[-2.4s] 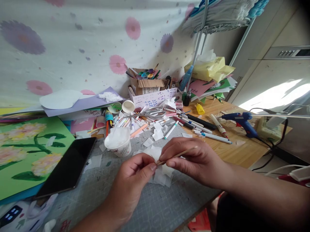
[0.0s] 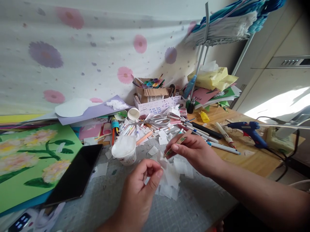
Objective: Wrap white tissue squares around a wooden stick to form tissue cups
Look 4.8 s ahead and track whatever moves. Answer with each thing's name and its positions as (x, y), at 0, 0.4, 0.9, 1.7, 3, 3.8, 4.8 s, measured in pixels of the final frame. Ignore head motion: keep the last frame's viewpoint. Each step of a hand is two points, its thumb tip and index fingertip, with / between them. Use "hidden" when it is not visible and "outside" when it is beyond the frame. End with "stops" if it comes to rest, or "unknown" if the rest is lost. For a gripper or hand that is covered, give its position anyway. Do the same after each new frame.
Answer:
thin wooden stick with green print: (175, 145) (179, 159) (179, 160) (178, 160) (186, 150) (185, 142) (183, 165)
white tissue square: (163, 162) (164, 171) (164, 171) (161, 170) (161, 170) (162, 168) (161, 172)
left hand: (161, 171)/(162, 173) (168, 177)/(166, 183) (161, 173)/(168, 179) (160, 173)/(163, 182) (156, 170)/(160, 179) (157, 170)/(159, 180) (156, 167)/(162, 175)
right hand: (171, 147)/(169, 155) (174, 161)/(168, 168) (175, 161)/(166, 168) (173, 164)/(166, 166) (179, 155)/(177, 158) (178, 142)/(175, 148) (173, 174)/(168, 178)

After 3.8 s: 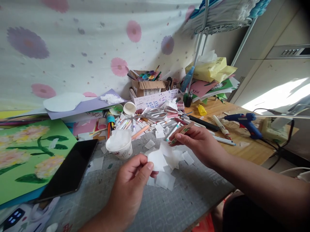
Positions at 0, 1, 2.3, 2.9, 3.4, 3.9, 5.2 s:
thin wooden stick with green print: (180, 134) (177, 156) (175, 159) (175, 161) (174, 159) (175, 152) (177, 142)
white tissue square: (157, 160) (155, 164) (154, 166) (154, 166) (154, 167) (155, 163) (157, 162)
left hand: (151, 163)/(154, 172) (151, 159)/(157, 167) (150, 158)/(154, 170) (151, 157)/(155, 169) (150, 159)/(156, 170) (152, 163)/(159, 165) (150, 162)/(153, 166)
right hand: (173, 135)/(170, 141) (166, 165)/(161, 169) (164, 169)/(158, 172) (164, 170)/(156, 171) (163, 167)/(157, 169) (165, 158)/(160, 162) (172, 148)/(170, 150)

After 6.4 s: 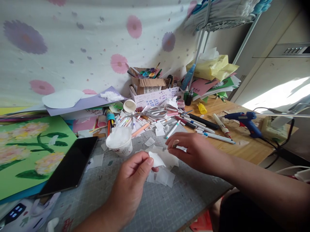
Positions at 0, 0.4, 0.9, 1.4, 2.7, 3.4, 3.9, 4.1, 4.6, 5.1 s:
thin wooden stick with green print: (174, 144) (172, 154) (174, 146) (173, 148) (179, 148) (176, 147) (175, 145) stops
white tissue square: (156, 159) (155, 161) (154, 160) (158, 166) (166, 168) (155, 155) stops
left hand: (148, 160)/(153, 159) (154, 158)/(160, 164) (155, 158)/(151, 154) (154, 161)/(158, 165) (163, 168)/(162, 174) (153, 158)/(152, 163) stops
right hand: (170, 150)/(169, 154) (167, 157)/(165, 165) (171, 146)/(166, 151) (170, 149)/(165, 154) (173, 151)/(169, 158) (168, 152)/(163, 159) (171, 145)/(168, 150) (168, 144)/(165, 148) (169, 146)/(167, 151) (168, 145)/(164, 150)

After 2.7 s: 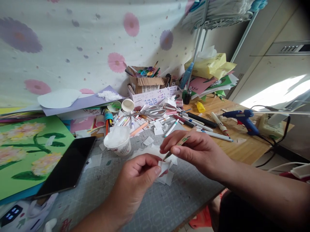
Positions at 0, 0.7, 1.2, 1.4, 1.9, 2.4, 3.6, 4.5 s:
thin wooden stick with green print: (176, 146) (174, 146) (173, 143) (171, 143) (170, 145) (171, 144) (170, 144) (173, 144)
white tissue square: (164, 167) (153, 154) (154, 152) (154, 151) (154, 152) (154, 152) (154, 151) (149, 155)
left hand: (161, 167)/(160, 172) (151, 157)/(151, 162) (149, 159)/(151, 163) (150, 160)/(151, 164) (150, 159)/(149, 163) (149, 157)/(150, 163) (149, 158)/(149, 163) (147, 150)/(148, 151)
right hand: (171, 150)/(167, 156) (165, 150)/(161, 158) (168, 144)/(166, 148) (166, 142)/(163, 146) (167, 144)/(164, 150) (166, 144)/(162, 148) (163, 144)/(163, 151) (165, 143)/(168, 149)

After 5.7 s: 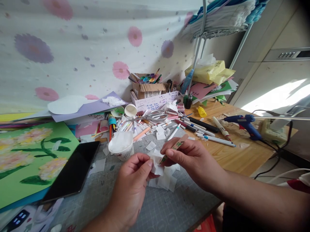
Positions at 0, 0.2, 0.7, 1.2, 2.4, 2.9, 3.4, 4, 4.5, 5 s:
thin wooden stick with green print: (173, 150) (173, 150) (177, 154) (180, 148) (177, 152) (173, 158) (180, 162) (174, 157) stops
white tissue square: (157, 164) (157, 165) (152, 160) hidden (156, 157) (153, 162) (154, 157) (157, 159) (156, 163) (158, 163)
left hand: (153, 159)/(151, 164) (153, 161)/(151, 161) (149, 154)/(149, 158) unknown
right hand: (165, 150)/(163, 156) (166, 153)/(165, 160) (171, 157)/(173, 166) (173, 150)/(175, 155) (171, 153)/(173, 160) (167, 161)/(168, 169) (176, 171)/(178, 177) (168, 164)/(167, 168) (166, 166)/(164, 170) (168, 166)/(167, 169)

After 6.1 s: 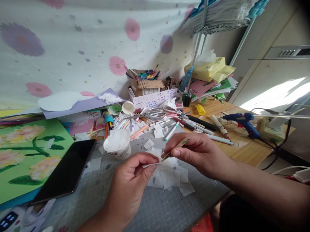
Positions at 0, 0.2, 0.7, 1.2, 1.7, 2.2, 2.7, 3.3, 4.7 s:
thin wooden stick with green print: (175, 149) (176, 150) (177, 151) (176, 151) (174, 158) (192, 132) (179, 157) (183, 156) (183, 151)
white tissue square: (152, 164) (152, 165) (154, 165) (155, 158) (152, 157) (154, 161) (153, 168) (156, 175) (160, 163)
left hand: (156, 163)/(157, 164) (155, 163)/(158, 165) (156, 165)/(159, 166) (152, 161)/(149, 159) (155, 165)/(157, 174) (153, 164)/(149, 173) (160, 170)/(159, 174) (162, 175)/(162, 174) (155, 164)/(152, 147)
right hand: (170, 152)/(167, 159) (170, 155)/(166, 159) (168, 159)/(166, 163) (167, 159)/(164, 163) (163, 167)/(158, 168) (183, 134)/(181, 139) (174, 162)/(171, 168) (177, 163)/(169, 166) (178, 156)/(173, 162)

